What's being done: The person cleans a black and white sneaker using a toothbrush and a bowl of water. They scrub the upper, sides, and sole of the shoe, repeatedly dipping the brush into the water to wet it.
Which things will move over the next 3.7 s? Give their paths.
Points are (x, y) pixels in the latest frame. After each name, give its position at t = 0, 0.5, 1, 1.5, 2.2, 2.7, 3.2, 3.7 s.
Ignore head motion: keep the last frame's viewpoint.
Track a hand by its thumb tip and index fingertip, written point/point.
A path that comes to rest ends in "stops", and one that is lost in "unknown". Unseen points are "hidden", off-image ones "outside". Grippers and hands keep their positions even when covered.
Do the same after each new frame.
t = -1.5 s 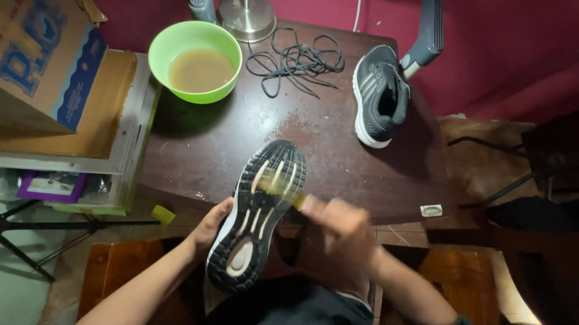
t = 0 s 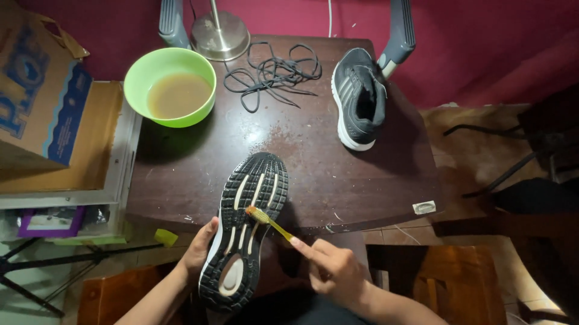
black and white sneaker: (244, 231) (246, 233) (245, 230) (233, 223) (235, 220) (221, 206) (216, 213) (222, 212)
yellow toothbrush: (276, 227) (293, 213) (284, 233) (273, 226) (260, 245) (279, 197) (258, 205) (257, 207)
left hand: (217, 219)/(242, 225) (219, 220)/(241, 224) (217, 217)/(243, 222) (206, 210)/(242, 218) (207, 207)/(242, 212) (199, 199)/(232, 198) (204, 194)/(230, 196) (201, 193)/(228, 196)
right hand: (316, 246)/(296, 228) (324, 246)/(307, 224) (321, 263)/(303, 244) (307, 249)/(294, 235) (299, 255)/(283, 243) (310, 228)/(291, 217) (280, 234)/(270, 221) (299, 219)/(278, 213)

